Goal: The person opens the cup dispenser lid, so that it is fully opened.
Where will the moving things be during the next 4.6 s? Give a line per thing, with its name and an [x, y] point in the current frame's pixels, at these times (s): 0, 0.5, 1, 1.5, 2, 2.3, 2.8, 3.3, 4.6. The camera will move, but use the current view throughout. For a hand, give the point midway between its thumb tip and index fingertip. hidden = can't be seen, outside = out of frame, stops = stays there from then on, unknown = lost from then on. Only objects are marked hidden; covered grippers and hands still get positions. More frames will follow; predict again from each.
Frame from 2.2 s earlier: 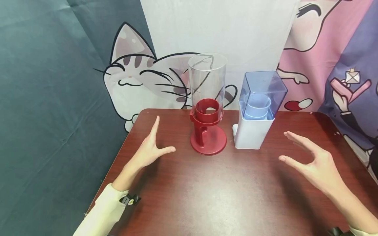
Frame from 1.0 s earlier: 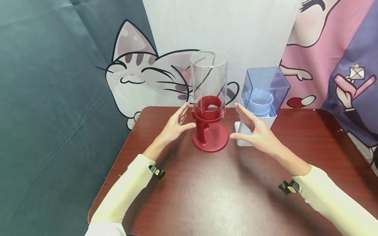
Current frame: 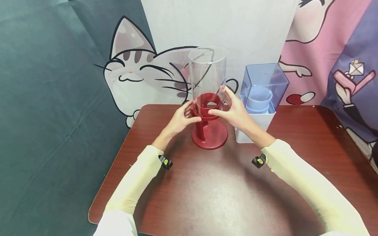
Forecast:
red cup dispenser base: [209, 121] [208, 121] [208, 122] [209, 126] [214, 140] [217, 148] [222, 157] stops
clear cylindrical dispenser lid: [208, 81] [208, 81] [206, 82] [208, 83] [216, 96] [223, 104] [229, 115] stops
left hand: [196, 108] [201, 108] [201, 110] [200, 114] [206, 129] [210, 138] [215, 148] [214, 148] [220, 144]
right hand: [215, 97] [212, 92] [210, 94] [212, 96] [220, 111] [226, 121] [231, 131] [231, 132] [229, 93]

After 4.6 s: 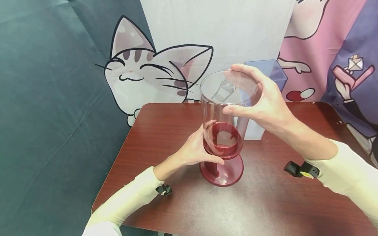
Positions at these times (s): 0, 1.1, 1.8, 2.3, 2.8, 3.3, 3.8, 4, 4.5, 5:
red cup dispenser base: [222, 153] [222, 154] [222, 154] [223, 154] [223, 154] [223, 155] [223, 154] [222, 152] [212, 133] [203, 113]
clear cylindrical dispenser lid: [227, 112] [228, 112] [229, 112] [230, 111] [236, 99] [257, 98] [286, 97] [290, 100] [299, 106] [309, 108]
left hand: [220, 141] [221, 140] [221, 140] [220, 140] [222, 141] [222, 141] [224, 140] [222, 137] [211, 117] [199, 95]
right hand: [227, 88] [230, 88] [231, 88] [233, 87] [245, 75] [270, 70] [301, 70] [306, 73] [315, 79] [325, 84]

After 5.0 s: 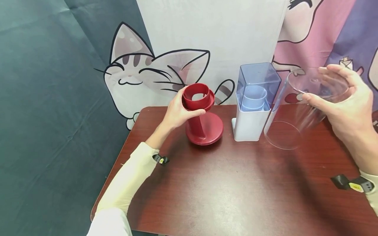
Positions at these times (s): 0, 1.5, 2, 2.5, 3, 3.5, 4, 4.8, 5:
red cup dispenser base: [201, 114] [202, 107] stops
clear cylindrical dispenser lid: [301, 107] [295, 115] stops
left hand: [197, 98] [197, 91] [197, 91] [197, 82] [215, 87] [233, 100] [244, 107] stops
right hand: [316, 84] [306, 94] [307, 97] [311, 96] [322, 81] [285, 85] [262, 93] [257, 100] [256, 102]

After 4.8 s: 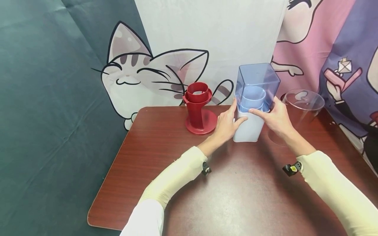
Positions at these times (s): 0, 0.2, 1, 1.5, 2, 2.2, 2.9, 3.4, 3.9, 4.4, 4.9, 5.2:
white cup dispenser base: [250, 119] [248, 120] [235, 133] [228, 140] [226, 142] [226, 141] [227, 142] [226, 142] [223, 142] [220, 144] [218, 147] [218, 147]
translucent blue square dispenser lid: [256, 88] [254, 90] [241, 101] [232, 110] [229, 112] [229, 112] [229, 111] [228, 111] [223, 114] [222, 118] [221, 121] [222, 122]
left hand: [242, 107] [240, 109] [226, 121] [218, 131] [213, 132] [208, 125] [209, 119] [209, 123] [206, 129] [204, 137] [202, 144] [202, 135]
right hand: [256, 100] [255, 102] [242, 116] [236, 124] [233, 127] [233, 128] [233, 142] [233, 140] [231, 135] [229, 133] [229, 136] [229, 137]

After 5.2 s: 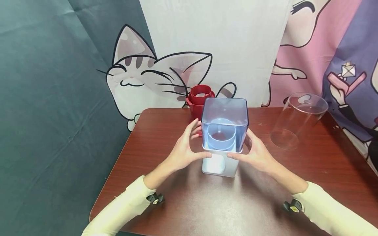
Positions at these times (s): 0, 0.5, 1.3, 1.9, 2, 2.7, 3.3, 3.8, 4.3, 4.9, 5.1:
translucent blue square dispenser lid: [224, 125] [225, 125] [225, 125] [225, 125] [225, 125] [224, 124] [224, 124] [224, 124] [225, 124] [222, 120] [220, 118]
left hand: [205, 137] [213, 140] [211, 118] [214, 116] [214, 116] [214, 115] [214, 115] [213, 115] [214, 116] [210, 109] [207, 107]

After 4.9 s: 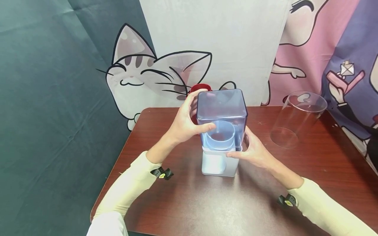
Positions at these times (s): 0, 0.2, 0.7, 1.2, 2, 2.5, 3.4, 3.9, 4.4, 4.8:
white cup dispenser base: [221, 149] [220, 149] [221, 149] [226, 146] [236, 131] [241, 121] [243, 112] [243, 110] stops
translucent blue square dispenser lid: [222, 118] [220, 116] [213, 112] [203, 113] [189, 118] [184, 125] [183, 133] [180, 133] stops
left hand: [210, 107] [207, 105] [201, 102] [192, 103] [178, 109] [173, 120] [174, 129] [172, 129] stops
right hand: [229, 139] [229, 140] [231, 139] [236, 136] [247, 121] [251, 111] [251, 101] stops

